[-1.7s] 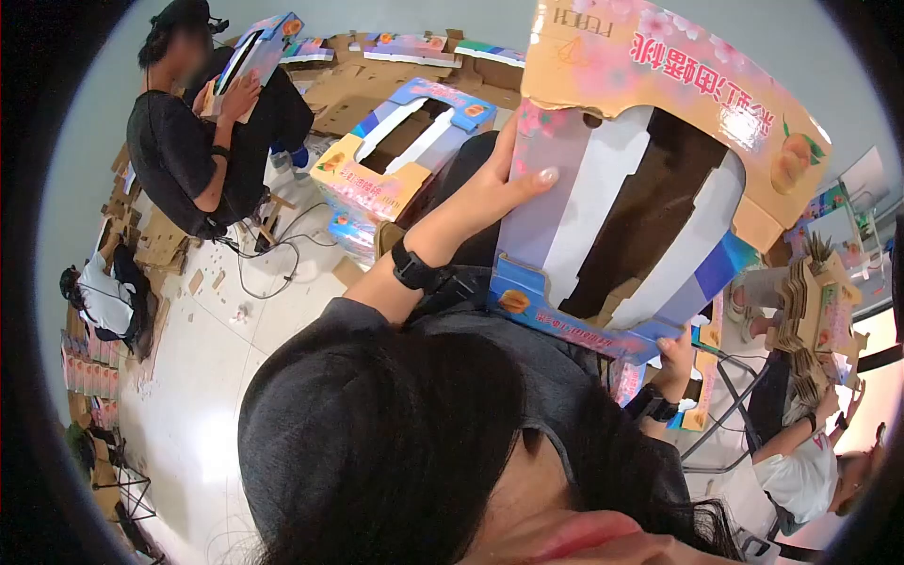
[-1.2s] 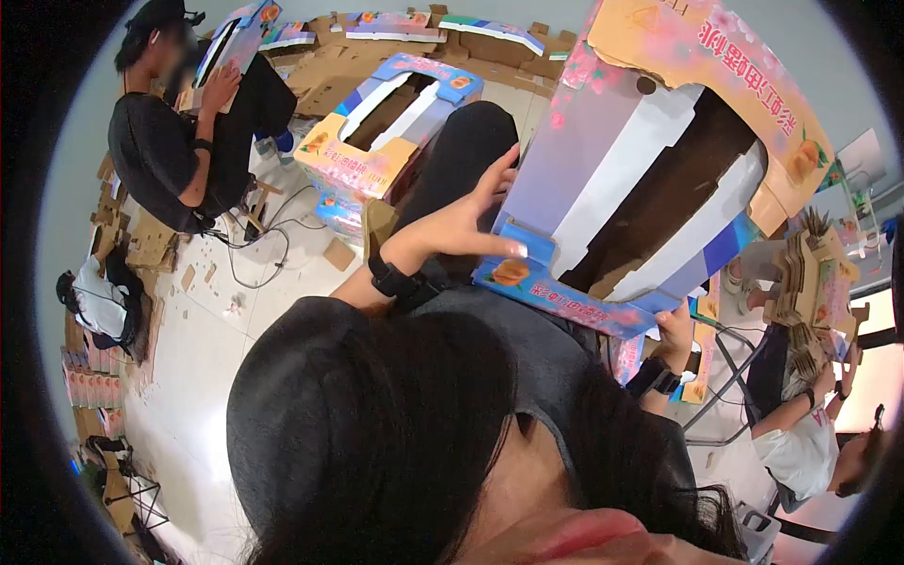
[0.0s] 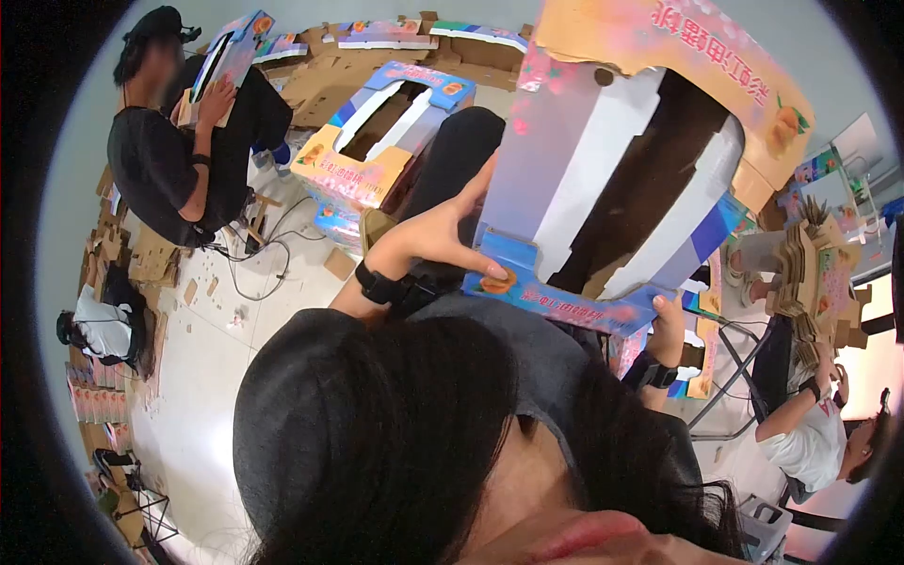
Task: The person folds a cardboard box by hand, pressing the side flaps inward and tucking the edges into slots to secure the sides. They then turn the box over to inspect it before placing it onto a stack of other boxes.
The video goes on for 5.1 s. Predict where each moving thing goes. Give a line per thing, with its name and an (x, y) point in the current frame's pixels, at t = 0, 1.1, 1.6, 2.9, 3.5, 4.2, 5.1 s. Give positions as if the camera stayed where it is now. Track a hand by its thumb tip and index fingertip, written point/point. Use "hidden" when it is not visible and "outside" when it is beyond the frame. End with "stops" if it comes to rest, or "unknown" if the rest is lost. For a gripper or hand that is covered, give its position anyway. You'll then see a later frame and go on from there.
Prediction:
blue and orange peach carton: (643, 177) (635, 183) (639, 201) (643, 189) (653, 184) (585, 175) (547, 169)
left hand: (497, 276)/(502, 159) (440, 273)/(448, 139) (444, 278)/(456, 168) (454, 237)/(448, 136) (484, 278)/(504, 212) (482, 249)/(446, 165) (421, 163)/(388, 122)
right hand: (653, 298)/(655, 266) (734, 273)/(736, 220) (734, 271)/(733, 228) (755, 268)/(744, 224) (743, 254)/(727, 228) (667, 250)/(647, 236) (689, 257)/(681, 241)

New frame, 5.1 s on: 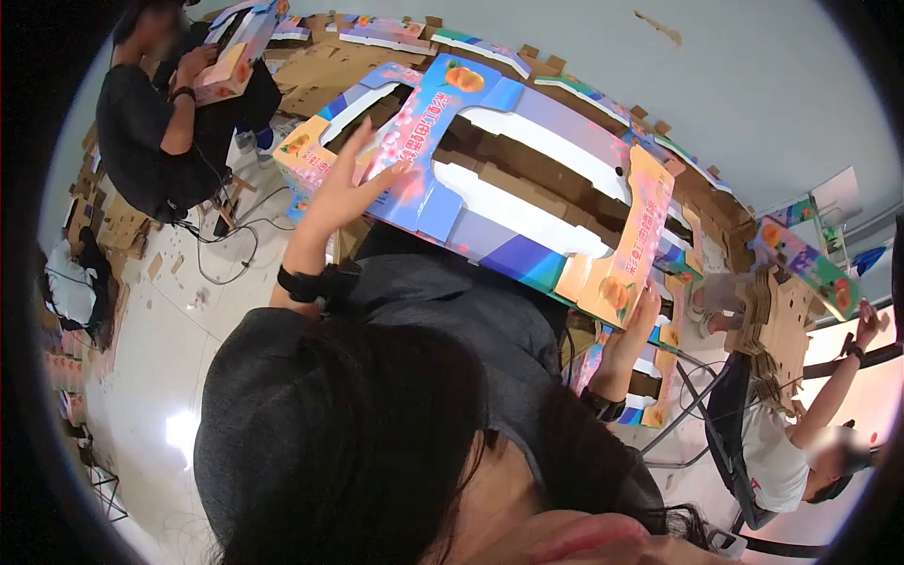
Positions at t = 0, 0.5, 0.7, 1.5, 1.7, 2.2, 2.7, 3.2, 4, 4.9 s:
blue and orange peach carton: (523, 191) (520, 191) (523, 193) (525, 189) (514, 186) (513, 193) (521, 197) (526, 202) (479, 105) (586, 182)
left hand: (401, 169)/(374, 124) (509, 308)/(544, 223) (505, 314)/(544, 224) (426, 190)/(411, 120) (377, 159)/(356, 99) (380, 229)/(386, 136) (377, 236)/(383, 123) (336, 193)/(384, 99) (436, 311)/(454, 270) (439, 273)/(455, 189)
right hand: (652, 291)/(646, 274) (616, 283)/(644, 265) (617, 285)/(664, 250) (535, 272)/(567, 226) (536, 281)/(569, 232) (541, 288)/(575, 246) (642, 276)/(683, 270) (660, 315)/(652, 292) (635, 274)/(613, 241) (640, 317)/(645, 280)

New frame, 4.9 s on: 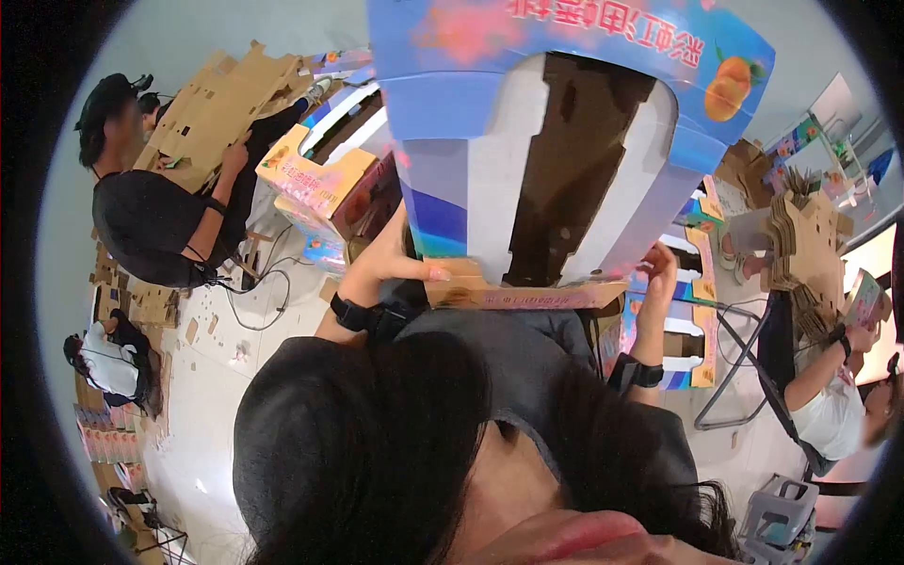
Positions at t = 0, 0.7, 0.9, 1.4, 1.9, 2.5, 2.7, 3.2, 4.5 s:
blue and orange peach carton: (565, 155) (548, 168) (569, 175) (578, 165) (565, 188) (435, 143) (416, 149) (406, 148) (553, 180)
left hand: (442, 277)/(441, 196) (431, 288)/(442, 216) (434, 293)/(443, 211) (430, 299)/(440, 204) (387, 279)/(419, 177) (297, 169)/(321, 131) (248, 186)/(267, 154) (217, 208)/(241, 163) (306, 150)/(315, 99)
right hand: (656, 277)/(655, 238) (588, 321)/(608, 250) (645, 300)/(687, 216) (712, 212)/(713, 166) (691, 330)/(702, 273) (640, 272)/(618, 201) (600, 280)/(583, 225) (527, 295)/(527, 275) (689, 281)/(706, 245)

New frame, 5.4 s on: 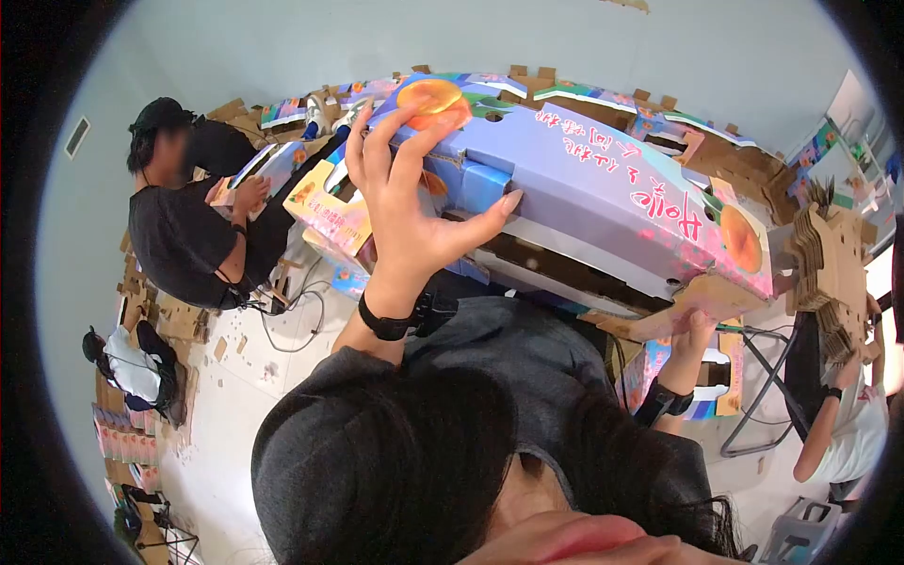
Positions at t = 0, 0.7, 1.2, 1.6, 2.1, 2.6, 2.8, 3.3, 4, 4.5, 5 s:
blue and orange peach carton: (572, 212) (566, 215) (561, 226) (559, 217) (552, 219) (636, 279) (645, 284) (651, 288) (588, 170) (566, 155) (564, 158)
left hand: (498, 193)/(456, 122) (467, 210)/(345, 120) (454, 247)/(406, 132) (440, 213)/(413, 154) (426, 201)/(388, 156) (479, 301)/(447, 171) (487, 304)/(458, 170) (481, 315)/(486, 186) (452, 257)/(413, 156) (405, 277)/(392, 183) (444, 294)/(446, 220)
right hand: (693, 318)/(707, 278) (703, 318)/(700, 285) (703, 327)/(697, 289) (703, 303)/(690, 282) (657, 317)/(650, 299) (704, 324)/(697, 293) (721, 320)/(715, 286) (751, 318)/(747, 281) (589, 295)/(612, 238) (563, 285)/(578, 238) (599, 304)/(634, 238)

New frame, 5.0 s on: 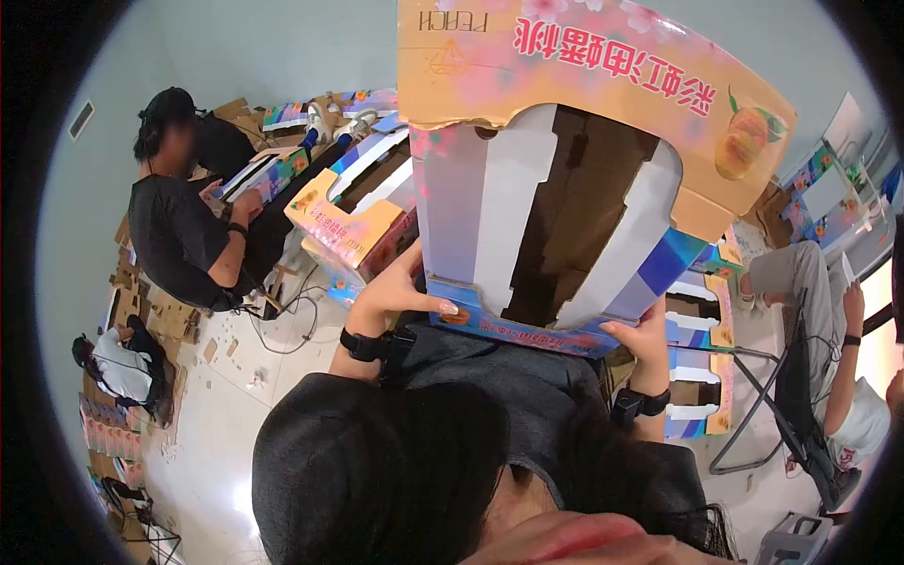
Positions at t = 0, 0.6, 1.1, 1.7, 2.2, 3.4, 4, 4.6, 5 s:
blue and orange peach carton: (572, 184) (565, 193) (556, 206) (558, 227) (559, 209) (406, 175) (493, 185) (627, 182) (609, 165)
left hand: (449, 312)/(452, 239) (454, 318)/(452, 237) (456, 325)/(455, 257) (438, 333)/(404, 211) (366, 224)/(349, 94) (241, 214)/(262, 171) (332, 207)/(353, 172) (551, 315)/(527, 213) (561, 311)/(516, 207)
right hand: (600, 327)/(635, 263) (595, 339)/(622, 270) (594, 361)/(614, 287) (606, 362)/(630, 293) (604, 350)/(626, 282) (571, 300)/(601, 244) (657, 295)/(648, 264) (680, 291)/(666, 273) (657, 286)/(648, 265)

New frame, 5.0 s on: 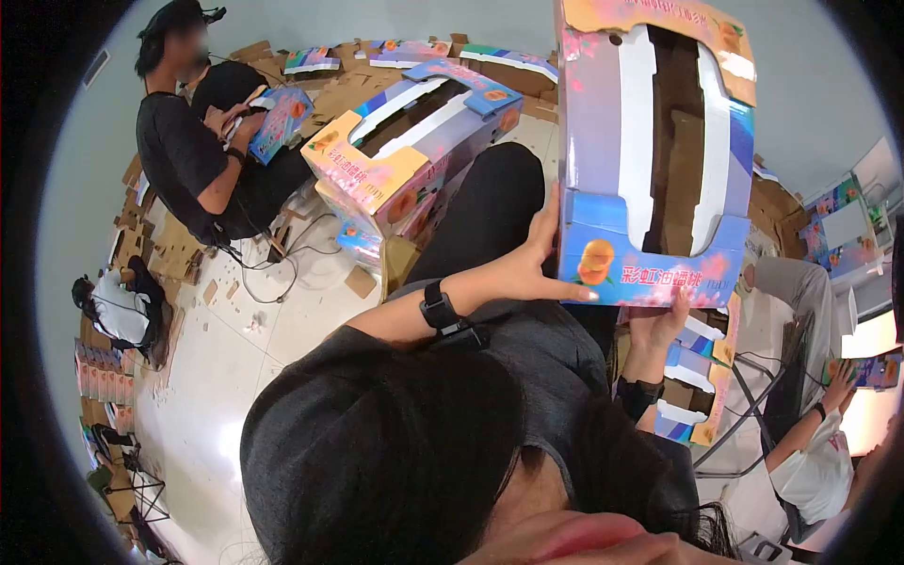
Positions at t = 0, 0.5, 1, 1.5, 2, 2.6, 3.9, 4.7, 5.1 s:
blue and orange peach carton: (657, 155) (646, 156) (657, 198) (709, 231) (727, 299) (699, 298) stops
blue and orange peach carton: (275, 121) (275, 121) (275, 121) (275, 121) (275, 121) (275, 121) (384, 108) (424, 80) (590, 124)
left hand: (584, 300)/(552, 181) (555, 251)/(534, 153) (548, 250)/(548, 167) (512, 235)/(531, 210) (501, 263)/(504, 266) (502, 258)/(502, 263) (376, 141)/(347, 98) (417, 145)/(366, 127) (568, 223)/(517, 198)
right hand: (681, 290)/(674, 265) (691, 272)/(694, 268) (604, 307)/(633, 271) (642, 298)/(685, 287) (695, 286)/(722, 293) (662, 295)/(682, 278) (540, 296)/(544, 276) (551, 296)/(553, 264) (580, 255)/(637, 189)

